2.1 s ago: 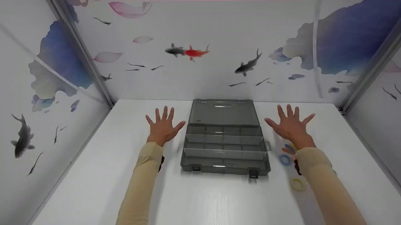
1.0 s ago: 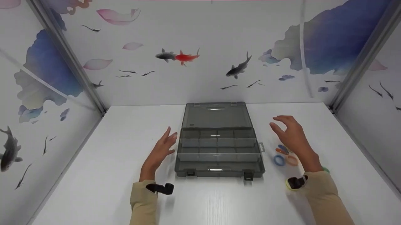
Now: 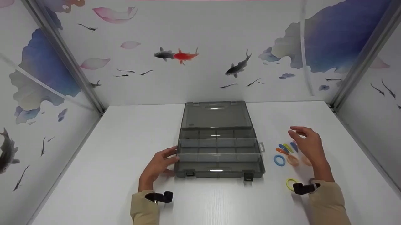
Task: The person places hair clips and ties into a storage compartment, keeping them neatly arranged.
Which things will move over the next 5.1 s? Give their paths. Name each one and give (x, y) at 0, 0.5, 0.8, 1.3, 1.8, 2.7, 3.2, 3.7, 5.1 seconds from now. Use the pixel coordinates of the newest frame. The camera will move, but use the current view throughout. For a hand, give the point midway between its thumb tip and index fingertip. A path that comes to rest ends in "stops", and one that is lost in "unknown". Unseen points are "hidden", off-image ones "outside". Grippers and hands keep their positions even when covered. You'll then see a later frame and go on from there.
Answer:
peach hair tie: (306, 161) (306, 161) (306, 161) (306, 161) (306, 161) (306, 161) (306, 161) (308, 159) (267, 127)
right hand: (291, 130) (297, 132) (299, 133) (300, 139) (298, 141) (303, 146) (307, 158) (307, 160) (267, 128)

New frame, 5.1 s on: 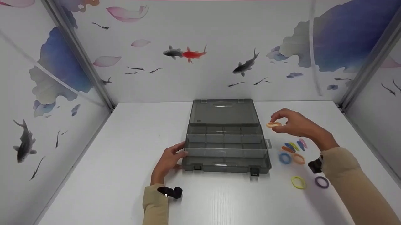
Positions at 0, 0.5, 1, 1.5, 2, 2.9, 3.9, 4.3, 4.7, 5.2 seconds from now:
peach hair tie: (274, 124) (245, 120) (222, 117) (208, 120) (197, 125) (198, 135) stops
right hand: (274, 126) (247, 122) (225, 120) (210, 123) (199, 128) (198, 129) (218, 132) (238, 140) (266, 140) (297, 143)

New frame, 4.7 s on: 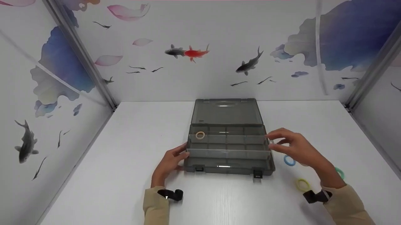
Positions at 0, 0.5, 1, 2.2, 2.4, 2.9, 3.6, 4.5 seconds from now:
peach hair tie: (304, 161) (304, 161) (304, 161) (303, 160) (304, 160) (303, 158) (296, 146) (255, 126)
right hand: (269, 142) (301, 145) (304, 153) (304, 161) (304, 161) (304, 160) (294, 147) (257, 129)

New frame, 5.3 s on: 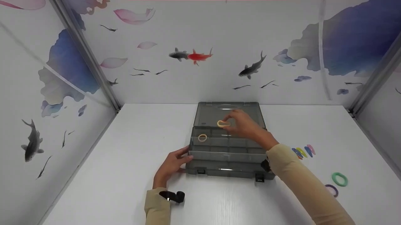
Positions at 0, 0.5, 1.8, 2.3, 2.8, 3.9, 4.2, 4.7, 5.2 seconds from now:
peach hair tie: (224, 124) (215, 129) (212, 138) stops
right hand: (227, 127) (217, 131) (214, 132) (217, 132) (241, 137) (287, 145) (289, 152) (292, 161) (294, 166)

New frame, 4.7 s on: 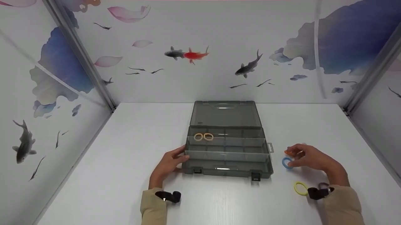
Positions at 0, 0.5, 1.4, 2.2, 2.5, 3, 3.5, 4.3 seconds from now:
blue hair tie: (288, 163) (288, 163) (288, 153) (279, 146) (276, 144) (266, 143) (248, 136) (230, 130)
right hand: (288, 159) (290, 165) (288, 156) (281, 148) (277, 147) (268, 146) (251, 138) (233, 131)

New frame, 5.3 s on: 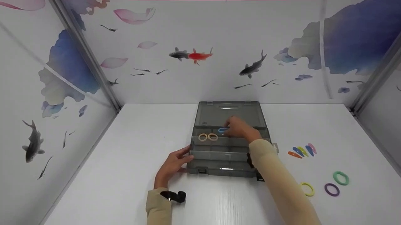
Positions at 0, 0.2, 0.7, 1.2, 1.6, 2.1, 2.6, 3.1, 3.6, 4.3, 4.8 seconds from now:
yellow hair tie: (307, 189) (307, 189) (307, 189) (307, 189) (307, 189) (307, 189) (307, 189) (307, 189) (307, 189) (306, 187) (304, 181)
right hand: (227, 132) (227, 133) (228, 132) (230, 133) (233, 138) (246, 154) (261, 166) (284, 173) (300, 182) (304, 190) (302, 182)

